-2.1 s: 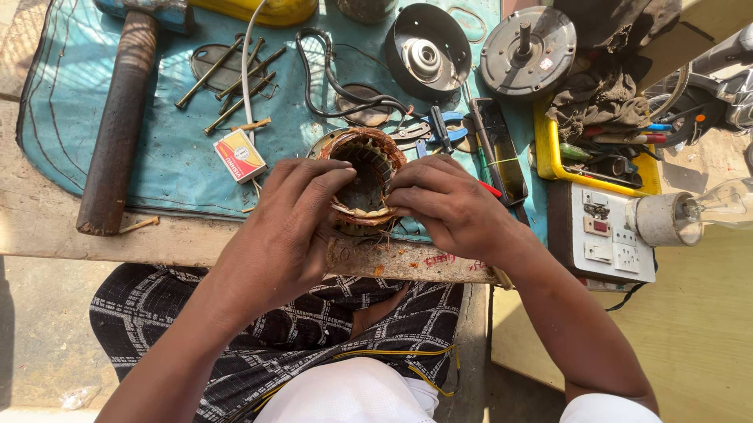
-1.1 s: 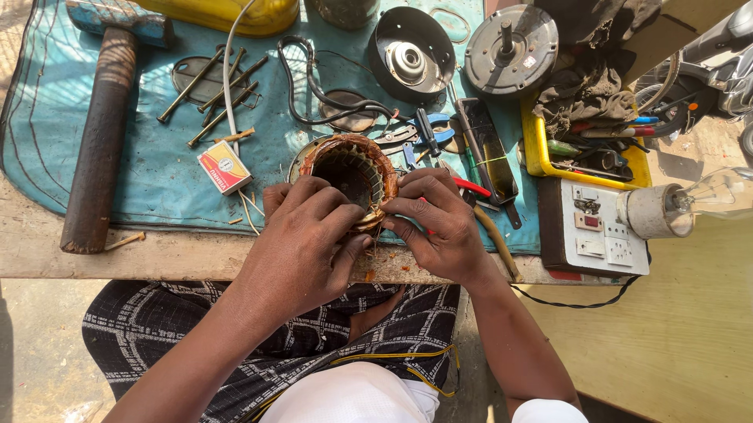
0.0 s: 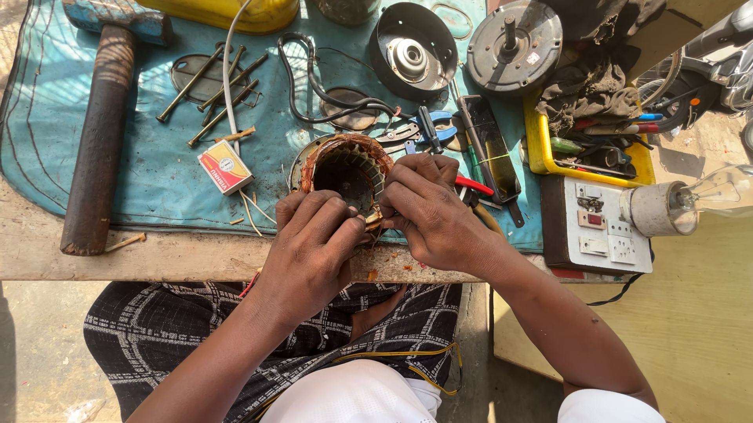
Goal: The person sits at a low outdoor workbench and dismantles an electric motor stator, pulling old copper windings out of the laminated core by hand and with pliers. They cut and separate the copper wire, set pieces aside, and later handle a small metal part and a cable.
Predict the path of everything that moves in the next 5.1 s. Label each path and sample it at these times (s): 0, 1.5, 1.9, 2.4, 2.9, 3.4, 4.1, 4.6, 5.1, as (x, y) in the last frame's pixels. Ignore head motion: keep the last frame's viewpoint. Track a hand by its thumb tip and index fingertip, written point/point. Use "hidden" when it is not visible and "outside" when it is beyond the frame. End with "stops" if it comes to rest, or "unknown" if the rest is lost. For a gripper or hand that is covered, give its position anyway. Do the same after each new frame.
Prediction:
left hand: (355, 248)/(360, 227) (360, 253)/(373, 224) (358, 249)/(370, 209) (361, 243)/(368, 206) (365, 244)/(376, 207) (368, 241)/(378, 205) (371, 230)/(375, 203) (371, 233)/(376, 207) (371, 240)/(378, 208)
right hand: (398, 224)/(391, 210) (401, 232)/(388, 217) (386, 219)/(391, 206) (395, 218)/(376, 186) (409, 227)/(383, 187) (401, 224)/(387, 194) (397, 212)/(400, 206) (398, 216)/(395, 209) (394, 229)/(398, 237)

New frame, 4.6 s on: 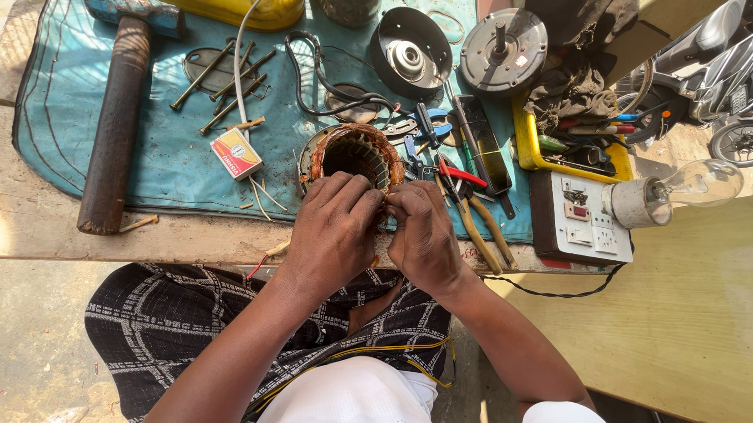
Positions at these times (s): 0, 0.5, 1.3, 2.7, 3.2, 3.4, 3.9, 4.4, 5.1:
left hand: (370, 222)/(376, 196) (370, 229)/(378, 198) (283, 203)/(286, 175) (252, 212)/(259, 208) (257, 232)/(260, 231) (260, 229)/(259, 228) (236, 219)/(240, 219) (233, 217)/(235, 217) (270, 215)/(266, 210)
right hand: (396, 206)/(395, 197) (393, 218)/(398, 225) (391, 207)/(406, 202) (408, 264)/(433, 253) (412, 262)/(432, 253) (412, 262)/(430, 254) (412, 261)/(430, 254) (413, 260)/(429, 255) (410, 250)/(424, 243)

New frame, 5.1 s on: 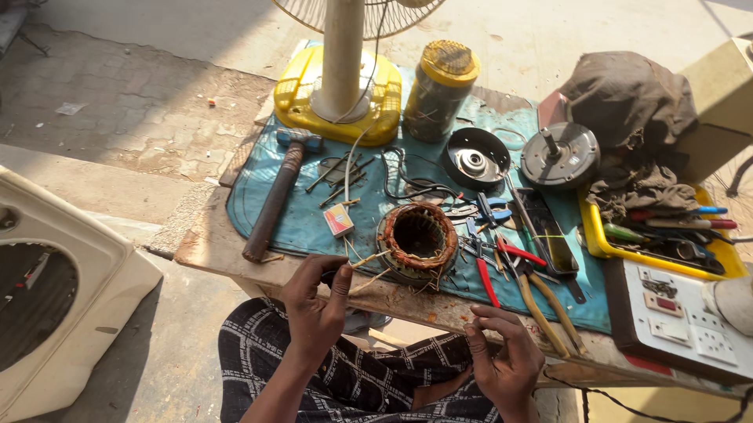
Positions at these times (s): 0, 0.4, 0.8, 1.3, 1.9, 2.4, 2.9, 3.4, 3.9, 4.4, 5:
copper-wound motor stator: (416, 241) (416, 241) (416, 241) (410, 239) (430, 240) (420, 231) (406, 240) (401, 244) (396, 243) stops
tangled copper wire scrap: hidden hidden hidden hidden hidden hidden hidden (409, 279) (409, 279) (409, 279) (454, 274)
left hand: (347, 266)/(345, 262) (343, 275)/(328, 253) (285, 310)/(266, 285) (320, 371)/(305, 352) (431, 332)/(422, 313) (450, 270)/(442, 255) (418, 261)/(421, 234) (410, 260)/(415, 250) (400, 263)/(412, 251) (392, 261)/(409, 251) (393, 256)/(407, 251)
right hand: (470, 325)/(484, 319) (474, 327)/(488, 324) (475, 326)/(489, 321) (445, 273)/(445, 253) (455, 255)/(447, 245) (443, 244)/(435, 231) (433, 245)/(431, 222) (448, 281)/(451, 272) (424, 279)/(426, 270) (405, 288)/(418, 272) (431, 275)/(434, 274)

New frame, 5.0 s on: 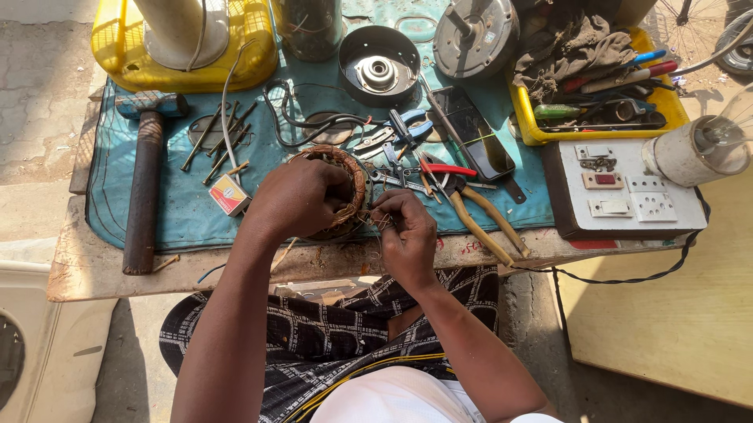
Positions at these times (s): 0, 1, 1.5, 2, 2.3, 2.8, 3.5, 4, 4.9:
red-handled wire cutters: (421, 174) (421, 174) (421, 174) (421, 174) (421, 174) (421, 174) (421, 174) (421, 174) (425, 206)
tangled copper wire scrap: (379, 220) (383, 222) (449, 202) (459, 184) (467, 216) (451, 275) (408, 296) (392, 303) (426, 278)
left hand: (329, 207)/(344, 196) (321, 206)/(344, 188) (317, 204)/(342, 185) (315, 158)/(324, 153) (310, 160)/(325, 150) (402, 296)/(407, 268) (404, 297)/(402, 286) (402, 303)/(406, 289) (436, 283)/(440, 272)
right hand: (376, 214)/(378, 212) (376, 208)/(380, 211) (451, 190)/(459, 193) (472, 166)/(478, 171) (467, 202)/(468, 207) (452, 266)/(457, 264) (428, 204)/(435, 177) (443, 170)/(452, 155) (453, 250)/(435, 183)

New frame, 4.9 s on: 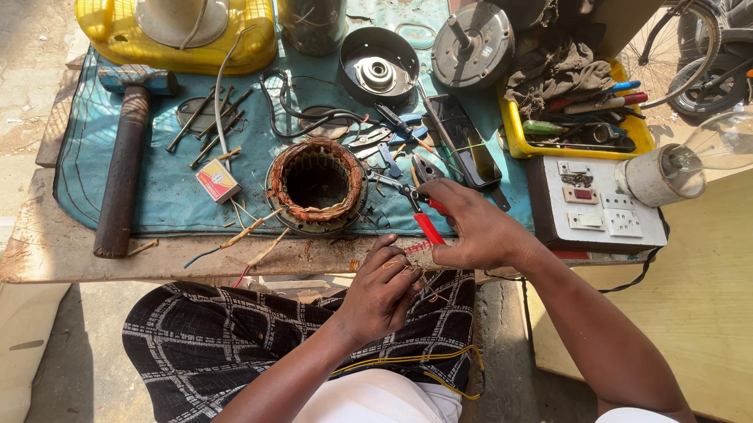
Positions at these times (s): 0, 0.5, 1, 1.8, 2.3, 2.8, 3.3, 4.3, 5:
red-handled wire cutters: (421, 206) (407, 225) (410, 215) (404, 215) (428, 219) (404, 187) (408, 186) (411, 163) (411, 163)
tangled copper wire scrap: (416, 276) (414, 279) (418, 283) (417, 283) (410, 305) (247, 340) (141, 340) (167, 153) (167, 153)
left hand: (419, 285)/(423, 275) (415, 292)/(414, 280) (416, 292)/(419, 281) (413, 296)/(422, 280) (413, 321)/(424, 300) (275, 353)/(255, 358) (169, 346)/(159, 329) (211, 277)/(194, 265) (357, 306)/(350, 266)
right hand: (436, 253)/(422, 187) (427, 250)/(408, 206) (415, 232)/(400, 201) (398, 228)/(408, 219) (431, 233)/(429, 213) (394, 196)/(415, 155) (396, 198)/(408, 176) (401, 204)/(397, 187) (383, 221)/(365, 214)

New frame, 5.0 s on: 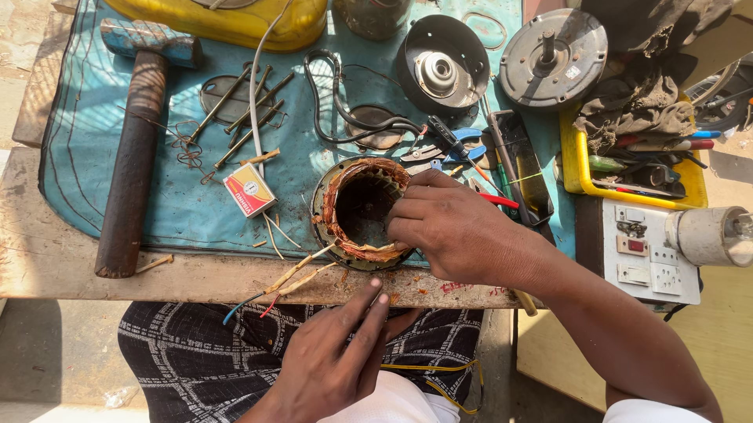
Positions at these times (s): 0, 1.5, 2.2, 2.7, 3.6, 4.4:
left hand: (379, 334)/(381, 298) (395, 298)/(377, 271) (392, 300)/(379, 275) (402, 300)/(378, 269) (405, 304)/(372, 273) (338, 283)/(318, 274)
right hand: (420, 249)/(402, 240) (420, 252)/(403, 250) (416, 252)/(404, 253) (416, 261)/(403, 244) (432, 250)/(410, 231) (418, 278)/(404, 265)

